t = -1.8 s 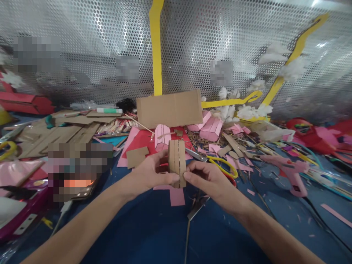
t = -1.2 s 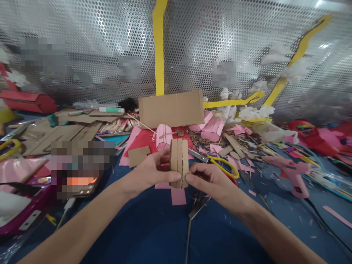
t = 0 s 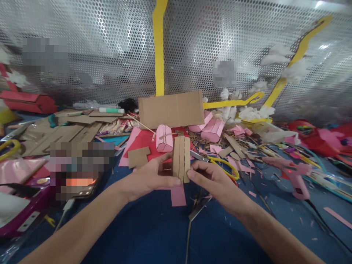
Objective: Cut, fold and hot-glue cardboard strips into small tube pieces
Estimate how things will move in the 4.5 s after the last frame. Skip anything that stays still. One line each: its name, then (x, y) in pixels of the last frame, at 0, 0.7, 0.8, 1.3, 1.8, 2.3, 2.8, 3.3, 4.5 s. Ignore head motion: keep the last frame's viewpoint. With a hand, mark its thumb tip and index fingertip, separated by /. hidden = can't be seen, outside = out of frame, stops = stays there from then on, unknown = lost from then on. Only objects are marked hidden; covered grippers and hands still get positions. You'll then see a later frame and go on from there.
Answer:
brown cardboard tube: (181, 159) (180, 161) (180, 161) (179, 162) (179, 161) (179, 165) (179, 169) (183, 173) (185, 177)
left hand: (183, 182)/(185, 159) (184, 183)/(183, 157) (184, 182)/(183, 157) (184, 183)/(182, 157) (184, 181)/(182, 156) (182, 165)/(181, 154) (182, 164)/(178, 148) (185, 174)/(183, 151) (186, 180)/(187, 154)

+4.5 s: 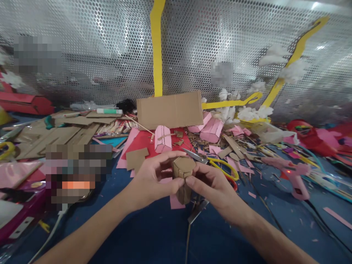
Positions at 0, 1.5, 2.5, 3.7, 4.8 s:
brown cardboard tube: (183, 179) (182, 181) (183, 182) (182, 184) (181, 186)
right hand: (186, 178)/(187, 185) (184, 182)/(184, 184) (181, 187)/(182, 185) stops

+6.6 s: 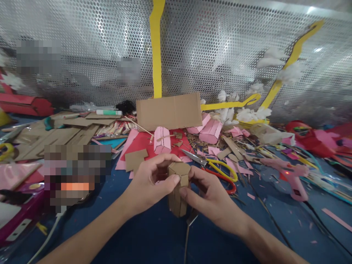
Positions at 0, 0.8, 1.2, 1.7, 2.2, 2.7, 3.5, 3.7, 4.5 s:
brown cardboard tube: (178, 189) (167, 163) (166, 160) (166, 156) (166, 161) (166, 162) (168, 163) stops
scissors with red and yellow handles: (208, 164) (207, 164) (223, 142) (200, 162) (198, 165) (198, 165) (201, 163) (206, 156) (200, 163)
left hand: (180, 177)/(182, 164) (170, 151)/(168, 147) (170, 153)/(166, 146) (170, 161)/(166, 143) (174, 164)/(173, 155) (175, 164)/(172, 155) (171, 162)/(170, 149) (169, 161)/(168, 146) (169, 159)/(168, 146)
right hand: (181, 188)/(183, 191) (221, 176)/(214, 169) (222, 150)/(228, 144) (198, 175)/(206, 163) (198, 177)/(204, 167) (197, 177)/(207, 172) (197, 172)/(216, 175) (200, 167)/(214, 167) (198, 170)/(210, 171)

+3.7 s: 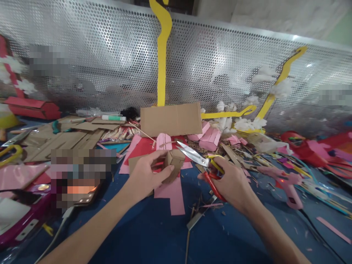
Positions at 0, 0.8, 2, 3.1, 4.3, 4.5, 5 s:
brown cardboard tube: (173, 166) (172, 166) (169, 168) (170, 170) (167, 161) (164, 159) (164, 161)
scissors with red and yellow handles: (206, 163) (201, 169) (200, 169) (200, 170) (203, 167) (198, 169) (197, 171)
left hand: (172, 167)/(171, 152) (171, 164)/(171, 152) (173, 166)/(171, 156) (172, 166)/(169, 156) (167, 160)/(164, 152) (168, 162)/(163, 156) (168, 164)/(164, 157)
right hand: (200, 173)/(213, 173) (199, 175)/(210, 177) (194, 177)/(207, 175) (196, 175)/(211, 180) (197, 173)/(213, 178) (195, 176)/(204, 173) (192, 177)/(206, 182)

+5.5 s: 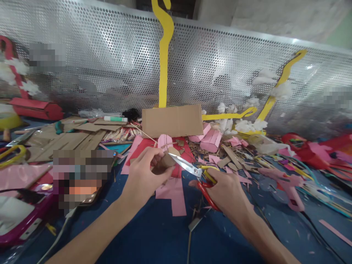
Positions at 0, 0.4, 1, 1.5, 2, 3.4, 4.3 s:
brown cardboard tube: (166, 162) (166, 161) (164, 162) (168, 160) (168, 169) (168, 170) (162, 173)
scissors with red and yellow handles: (199, 173) (202, 169) (198, 172) (210, 165) (202, 171) (201, 173) (200, 176)
left hand: (169, 165)/(163, 160) (167, 165)/(162, 163) (168, 165)/(164, 163) (165, 153)/(168, 144) (167, 161)/(172, 156) (164, 161)/(168, 158) (159, 162)/(166, 158)
right hand: (194, 177)/(211, 186) (196, 175)/(205, 173) (192, 178)/(205, 181) (202, 173)/(211, 171) (196, 180)/(209, 182) (191, 181)/(214, 188) (191, 183)/(215, 190)

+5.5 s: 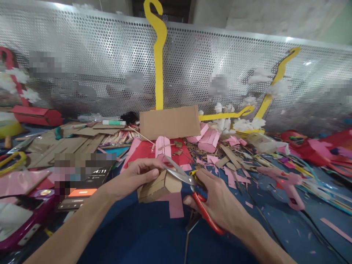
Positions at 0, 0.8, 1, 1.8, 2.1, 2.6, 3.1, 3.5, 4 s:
brown cardboard tube: (159, 186) (155, 188) (155, 185) (155, 191) (154, 192) (153, 192) (154, 187) (148, 196) (146, 206)
scissors with red and yellow handles: (193, 181) (192, 180) (198, 173) (190, 186) (190, 186) (192, 183) (199, 176) (189, 185) (186, 193)
left hand: (160, 172)/(167, 172) (157, 172)/(163, 176) (156, 169)/(163, 171) (160, 174)/(165, 178) (160, 174)/(166, 178) (161, 175)/(164, 180) (159, 169)/(164, 172) (160, 173)/(166, 179) (160, 185)/(168, 190)
right hand: (184, 195)/(199, 191) (184, 187)/(202, 191) (187, 182)/(199, 184) (184, 208)/(197, 193) (181, 204)/(203, 196) (183, 196)/(208, 195) (190, 187)/(200, 188) (184, 206)/(192, 189) (180, 223)/(191, 196)

